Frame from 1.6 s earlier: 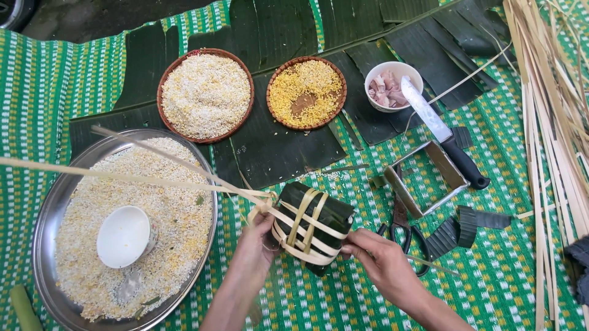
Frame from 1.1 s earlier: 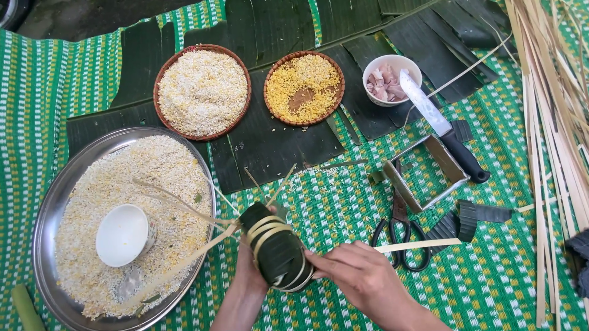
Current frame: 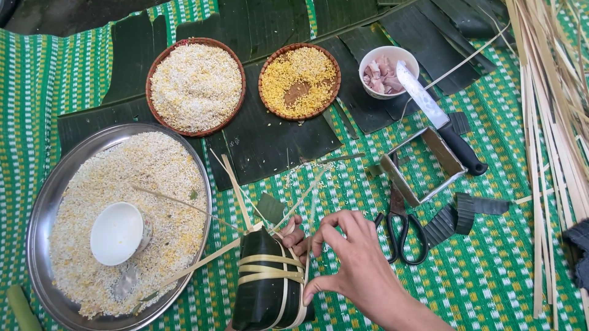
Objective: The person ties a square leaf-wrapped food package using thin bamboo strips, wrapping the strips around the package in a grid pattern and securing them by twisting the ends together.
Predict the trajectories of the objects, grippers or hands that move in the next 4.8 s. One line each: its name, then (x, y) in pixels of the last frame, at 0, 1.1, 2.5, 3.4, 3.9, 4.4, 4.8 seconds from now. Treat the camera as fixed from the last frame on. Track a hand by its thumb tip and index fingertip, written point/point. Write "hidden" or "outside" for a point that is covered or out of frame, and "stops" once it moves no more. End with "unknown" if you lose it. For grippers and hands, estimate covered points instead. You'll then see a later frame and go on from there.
square leaf-wrapped package: (269, 280) (316, 251) (321, 210) stops
thin bamboo tying strip: (308, 253) (295, 277) (272, 213) (268, 217) (266, 205) (270, 210) (271, 222)
left hand: (285, 217)/(289, 221) (285, 226)/(285, 219) (267, 211)/(265, 210) (267, 217)/(267, 210) (255, 188)/(270, 205) (220, 191)/(257, 190) (269, 223)/(274, 207)
right hand: (298, 300)/(318, 254) (308, 295)/(312, 248) (289, 224)/(287, 209) (286, 212)/(285, 202) (285, 215)/(280, 205) (287, 215)/(278, 209) (279, 221)/(276, 206)

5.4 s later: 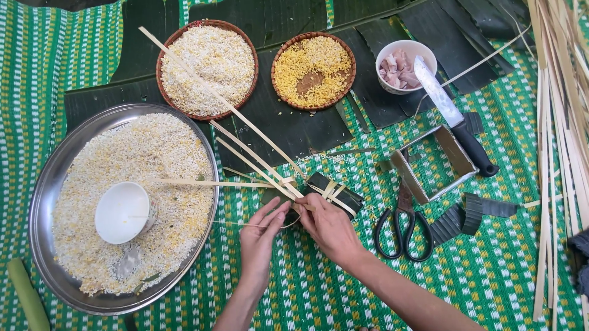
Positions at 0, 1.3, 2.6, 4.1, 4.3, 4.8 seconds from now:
thin bamboo tying strip: (290, 207) (294, 212) (301, 220) (291, 224) (292, 222) (293, 206)
left hand: (285, 216)/(280, 199) (292, 207)/(290, 211) (306, 228)/(304, 234) (299, 227)/(303, 218) (301, 221)/(300, 217) (298, 210)/(295, 194)
right hand: (299, 211)/(304, 209) (306, 224)/(307, 220) (302, 207)/(311, 183) (306, 222)/(288, 211) (299, 227)/(289, 213) (299, 212)/(296, 213)

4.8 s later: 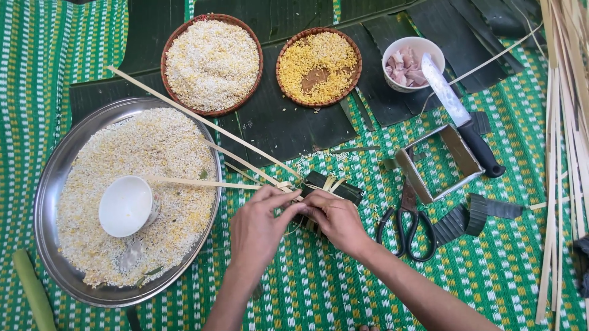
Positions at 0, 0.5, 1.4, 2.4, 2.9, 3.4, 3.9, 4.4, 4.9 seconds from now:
thin bamboo tying strip: (296, 202) (301, 207) (306, 210) (306, 213) (306, 218) stops
left hand: (302, 206)/(298, 190) (283, 203)/(286, 195) (295, 221)/(292, 214) (311, 238)/(308, 231) (312, 239)/(308, 230) (311, 232)/(307, 220) (305, 228)/(296, 213) (307, 229)/(296, 222) (307, 226)/(303, 234)
right hand: (303, 208)/(299, 210) (311, 209)/(294, 204) (312, 204)/(295, 206) (305, 208)/(303, 194) (306, 209)/(300, 202) (312, 212)/(300, 212) (316, 218)/(305, 217) (314, 218)/(298, 216) (318, 220)/(300, 217)

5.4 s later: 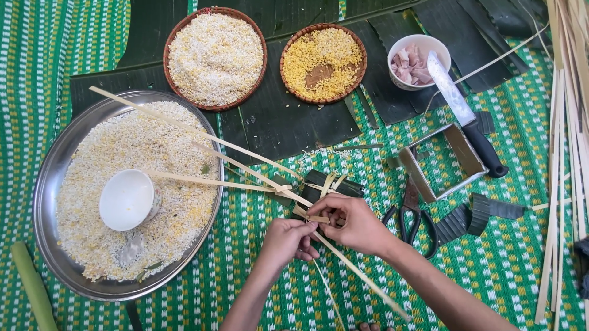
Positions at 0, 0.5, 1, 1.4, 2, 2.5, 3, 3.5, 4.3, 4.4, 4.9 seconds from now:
thin bamboo tying strip: (311, 228) (314, 226) (311, 218) (312, 217) (312, 214) (312, 214) (315, 214) (316, 212) (307, 216) (307, 217) (297, 218)
left hand: (317, 226)/(317, 239) (317, 223)/(316, 230) (315, 229)/(324, 227) (315, 222)/(304, 216) (313, 225)/(305, 211) (313, 220)/(308, 208) (312, 223)/(313, 213) (310, 226)/(312, 218) (303, 230)/(314, 219) (306, 230)/(315, 219) (311, 228)/(321, 221)
right hand: (320, 228)/(307, 217) (319, 237)/(304, 218) (324, 212)/(308, 213) (328, 212)/(309, 213) (316, 210)/(307, 201) (320, 204)/(307, 199) (317, 201)/(311, 201) (313, 196)/(310, 192) (298, 202)/(291, 207) (302, 200)/(292, 208) (301, 208)/(286, 212)

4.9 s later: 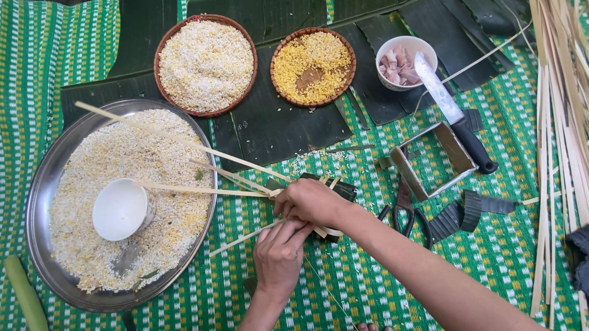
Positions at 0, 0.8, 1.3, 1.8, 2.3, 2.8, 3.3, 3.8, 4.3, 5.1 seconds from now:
thin bamboo tying strip: (290, 221) (302, 219) (303, 218) (301, 217) (303, 218) (307, 223) (307, 223) (305, 227) (311, 217) (310, 221)
left hand: (304, 230)/(314, 223) (301, 233)/(305, 221) (298, 235)/(305, 219) (297, 230)/(302, 218) (295, 226)/(303, 206) (296, 223)/(303, 213) (298, 224)/(304, 213) (302, 218)/(301, 216) (301, 222)/(304, 214) (304, 224)/(309, 218)
right hand: (294, 211)/(279, 214) (292, 210)/(285, 215) (284, 192)/(281, 204) (285, 192)/(282, 202) (305, 203)/(298, 214) (292, 254)/(276, 241) (292, 252)/(285, 243) (310, 242)/(321, 264) (328, 203)/(336, 222) (274, 204)/(288, 207)

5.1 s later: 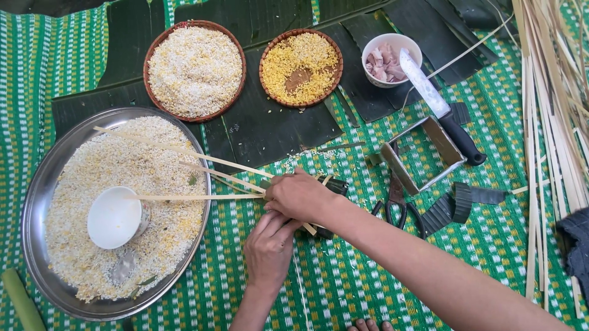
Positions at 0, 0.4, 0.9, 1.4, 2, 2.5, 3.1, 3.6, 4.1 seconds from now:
thin bamboo tying strip: (302, 221) (305, 215) (311, 216) (313, 217) (309, 221) (309, 221) (313, 217) stops
left hand: (295, 223)/(300, 218) (295, 230)/(304, 217) (296, 227)/(303, 211) (297, 219)/(300, 210) (301, 218)/(302, 209) (297, 223)/(300, 212) (301, 221)/(301, 208) (300, 224)/(287, 206) (307, 221)/(301, 211)
right hand: (266, 205)/(280, 207) (296, 175)/(297, 171) (356, 217)/(356, 226) (343, 221)/(340, 225) (318, 252)/(325, 235) (327, 246)/(329, 248) (338, 227)/(335, 234) stops

